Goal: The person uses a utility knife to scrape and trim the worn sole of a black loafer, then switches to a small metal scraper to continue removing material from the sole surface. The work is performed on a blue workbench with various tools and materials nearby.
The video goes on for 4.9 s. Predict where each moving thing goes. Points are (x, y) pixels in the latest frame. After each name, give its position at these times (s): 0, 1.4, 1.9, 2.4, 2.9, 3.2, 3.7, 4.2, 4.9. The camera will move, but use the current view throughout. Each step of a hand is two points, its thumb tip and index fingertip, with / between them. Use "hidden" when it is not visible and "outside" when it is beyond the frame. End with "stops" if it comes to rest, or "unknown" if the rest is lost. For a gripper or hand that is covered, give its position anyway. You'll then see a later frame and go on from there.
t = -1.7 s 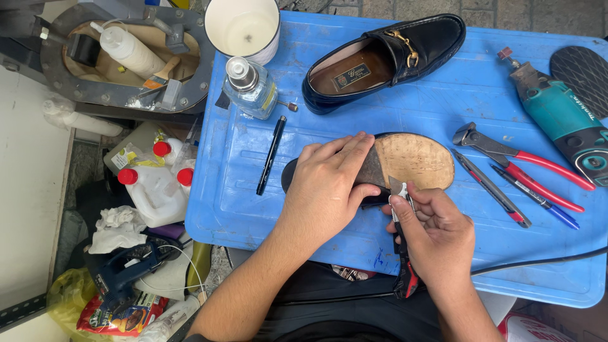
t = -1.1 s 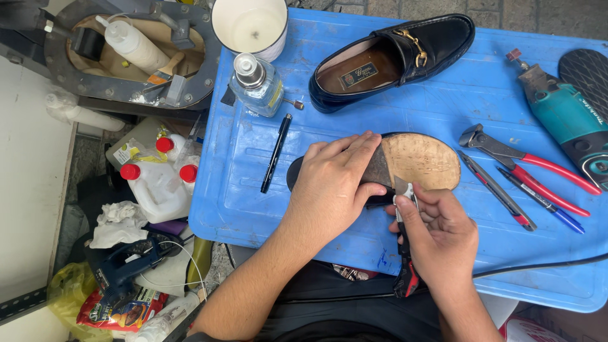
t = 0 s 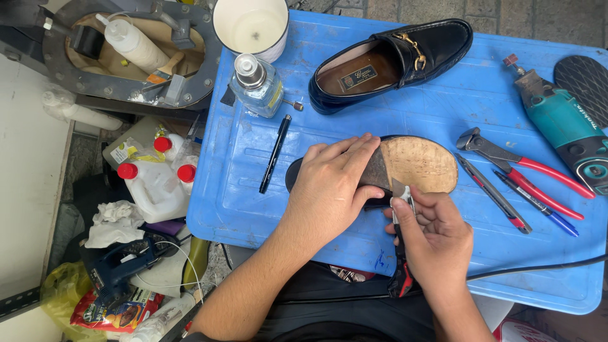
black loafer with worn tan sole: (374, 169) (388, 186) (389, 183) stops
red and black utility knife: (402, 236) (480, 212) (425, 218) (414, 219) (410, 218) (408, 218) (408, 219) (424, 217) (418, 213)
left hand: (383, 193)/(374, 136) (386, 215)/(387, 151) (387, 213)/(390, 154) (384, 212)/(390, 155) (383, 211)/(392, 156) (383, 211)/(390, 156) stops
right hand: (398, 207)/(407, 194) (451, 195)/(475, 161) (420, 195)/(430, 170) (413, 194)/(424, 173) (413, 193)/(423, 174) (411, 193)/(421, 176) (408, 194)/(416, 178) (415, 195)/(428, 178) (400, 193)/(414, 187)

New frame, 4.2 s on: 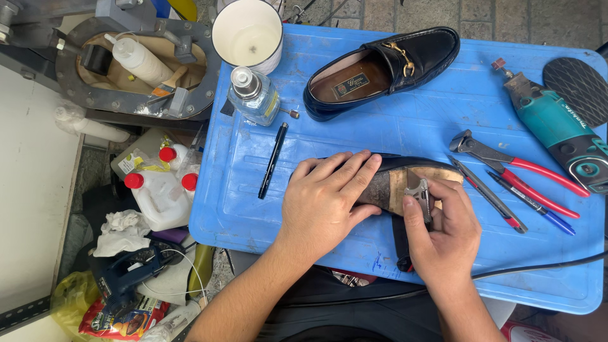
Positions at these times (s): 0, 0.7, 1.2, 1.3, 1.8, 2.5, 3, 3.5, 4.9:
red and black utility knife: (416, 219) (409, 215) (408, 216) (406, 216) (399, 213) (405, 215) stops
right hand: (406, 197)/(419, 180) (391, 196)/(404, 189) (391, 196)/(407, 196) (391, 195)/(405, 197) (387, 190)/(397, 188) (402, 189)/(414, 178) (404, 190)/(414, 180) (403, 187)/(411, 180) (398, 188)/(406, 183)

